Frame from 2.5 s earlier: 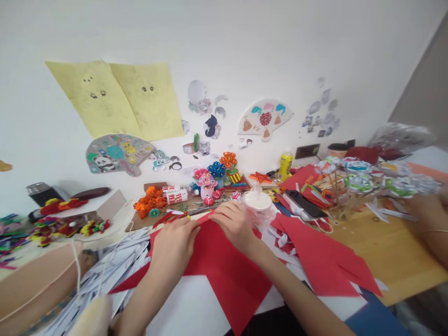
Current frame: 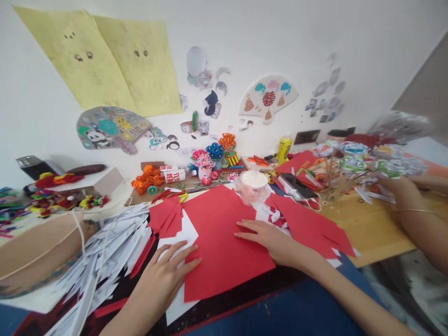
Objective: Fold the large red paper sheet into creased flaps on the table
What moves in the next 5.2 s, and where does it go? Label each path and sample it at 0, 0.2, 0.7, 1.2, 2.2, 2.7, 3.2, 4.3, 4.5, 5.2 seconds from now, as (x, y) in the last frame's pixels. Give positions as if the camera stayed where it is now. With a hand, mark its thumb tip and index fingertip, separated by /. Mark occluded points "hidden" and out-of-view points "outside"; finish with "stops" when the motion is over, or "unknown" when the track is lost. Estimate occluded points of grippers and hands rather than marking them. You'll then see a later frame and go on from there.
large red paper sheet: (223, 243) (220, 239) (211, 221) (212, 215) (214, 209) (214, 213) (216, 217) (221, 214) (221, 213) (218, 215)
left hand: (182, 267)/(203, 257) (173, 266)/(197, 251) (185, 241)/(177, 259) (183, 227)/(181, 221) (199, 233)/(212, 222) (187, 229)/(192, 221) (215, 221)/(223, 214) (216, 227)/(225, 212) (209, 227)/(219, 212) (189, 252)/(196, 247)
right hand: (265, 246)/(237, 235) (262, 249)/(236, 237) (236, 223)/(250, 231) (233, 216)/(246, 221) (227, 231)/(217, 223) (231, 231)/(221, 225) (234, 235)/(225, 232) (213, 251)/(205, 238) (214, 252)/(206, 239) (219, 251)/(207, 243)

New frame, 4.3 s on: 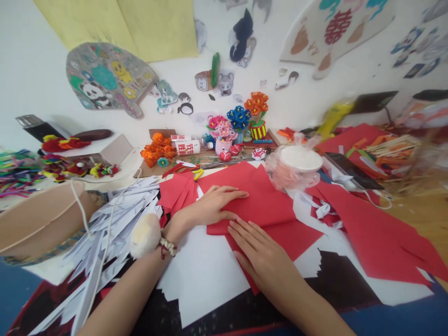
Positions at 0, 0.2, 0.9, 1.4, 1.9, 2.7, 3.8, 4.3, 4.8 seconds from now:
left hand: (238, 216)/(251, 197) (230, 214)/(244, 197) (205, 245)/(213, 238) (198, 251)/(211, 240) (198, 254)/(213, 241) (209, 255)/(224, 238) (211, 257)/(227, 239) (214, 257)/(226, 239) (238, 231)/(249, 225)
right hand: (236, 248)/(225, 229) (237, 249)/(226, 231) (244, 249)/(227, 235) (242, 250)/(228, 235) (243, 251)/(228, 235) (244, 251)/(227, 234) (271, 246)/(254, 230) (297, 241)/(282, 223) (290, 236)/(277, 223)

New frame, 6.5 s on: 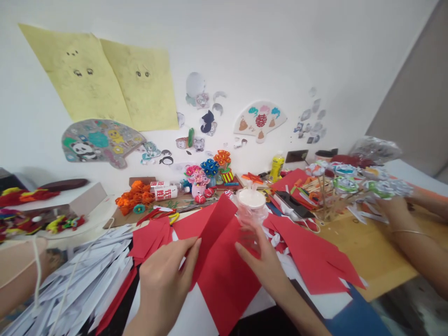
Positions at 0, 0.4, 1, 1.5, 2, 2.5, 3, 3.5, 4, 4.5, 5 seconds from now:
large red paper sheet: (224, 257) (215, 236) (219, 259) (214, 266) (216, 272) (214, 273) (214, 276) (219, 274) (220, 272) (212, 266) (215, 265)
left hand: (197, 248)/(196, 245) (229, 289)/(231, 269) (204, 252)/(192, 271) (197, 280)/(205, 255) (207, 294)/(215, 271) (206, 295)/(216, 270) (207, 294)/(216, 270) (210, 275)/(219, 256) (209, 276)/(218, 257) (200, 277)/(212, 257) (204, 273)/(213, 256)
right hand: (239, 242)/(242, 224) (235, 266)/(230, 247) (243, 242)/(236, 227) (229, 299)/(216, 288) (224, 289)/(213, 263) (221, 295)/(215, 259) (220, 295)/(217, 258) (220, 293)/(220, 253) (224, 277)/(222, 251) (218, 274)/(212, 249) (226, 263)/(220, 246)

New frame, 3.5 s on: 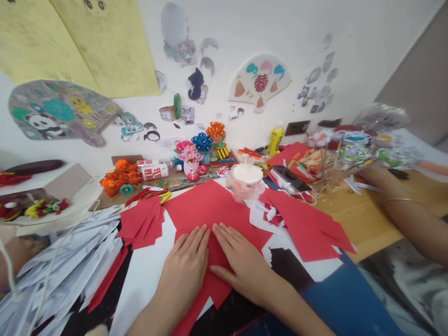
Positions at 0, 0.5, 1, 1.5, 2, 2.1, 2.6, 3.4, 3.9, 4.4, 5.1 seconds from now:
large red paper sheet: (211, 250) (212, 248) (205, 244) (207, 243) (210, 242) (210, 241) (205, 246) (201, 248) (201, 253) (197, 274) (194, 278)
left hand: (203, 252)/(212, 233) (201, 253)/(211, 234) (192, 254)/(205, 234) (196, 251)/(205, 233) (196, 251)/(206, 233) (194, 251)/(205, 233) (181, 251)/(188, 237) (181, 238)/(184, 239) (199, 244)/(195, 237) (181, 253)/(186, 253) (199, 244)/(202, 252)
right hand: (212, 269)/(212, 230) (217, 254)/(215, 228) (210, 251)/(204, 228) (219, 240)/(213, 224) (228, 231)/(227, 219) (229, 231)/(226, 219) (230, 235)/(225, 221) (230, 236)/(227, 219) (219, 231)/(215, 227) (238, 239)/(235, 242) (244, 241)/(239, 240)

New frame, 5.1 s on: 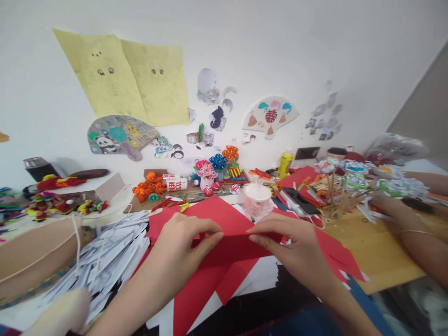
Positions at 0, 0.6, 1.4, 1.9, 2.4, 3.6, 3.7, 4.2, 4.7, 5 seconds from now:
large red paper sheet: (218, 257) (225, 243) (223, 245) (215, 255) (215, 261) (218, 255) (215, 256) stops
left hand: (223, 234)/(223, 243) (216, 223)/(214, 230) (203, 219)/(199, 229) (207, 238)/(206, 239) (228, 236)/(221, 248) (216, 239)/(215, 242) (214, 240)/(213, 242) (206, 242)/(200, 247) (188, 245)/(182, 246) (196, 237)/(194, 245)
right hand: (253, 236)/(250, 237) (256, 222)/(249, 220) (259, 209)/(256, 223) (228, 255)/(221, 236) stops

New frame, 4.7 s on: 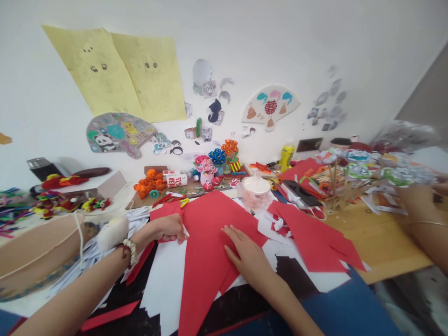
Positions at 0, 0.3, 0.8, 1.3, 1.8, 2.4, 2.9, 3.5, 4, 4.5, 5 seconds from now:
large red paper sheet: (213, 248) (212, 246) (223, 251) (220, 250) (219, 249) (214, 250) (214, 249) (214, 250) (215, 246) stops
left hand: (187, 239)/(181, 240) (195, 231)/(192, 239) (211, 245)/(221, 238) (207, 248)/(218, 240) (207, 246)/(217, 240) (200, 247)/(210, 242) (199, 247)/(209, 239) (200, 246)/(208, 240) stops
right hand: (229, 248)/(222, 229) (228, 248)/(222, 229) (232, 222)/(235, 232) (215, 234)/(226, 239) (216, 235)/(224, 238) (213, 235)/(218, 238) (216, 235)/(222, 237) (233, 233)/(240, 232) (242, 229)/(245, 232) (244, 230)/(246, 233) (241, 224)/(244, 230)

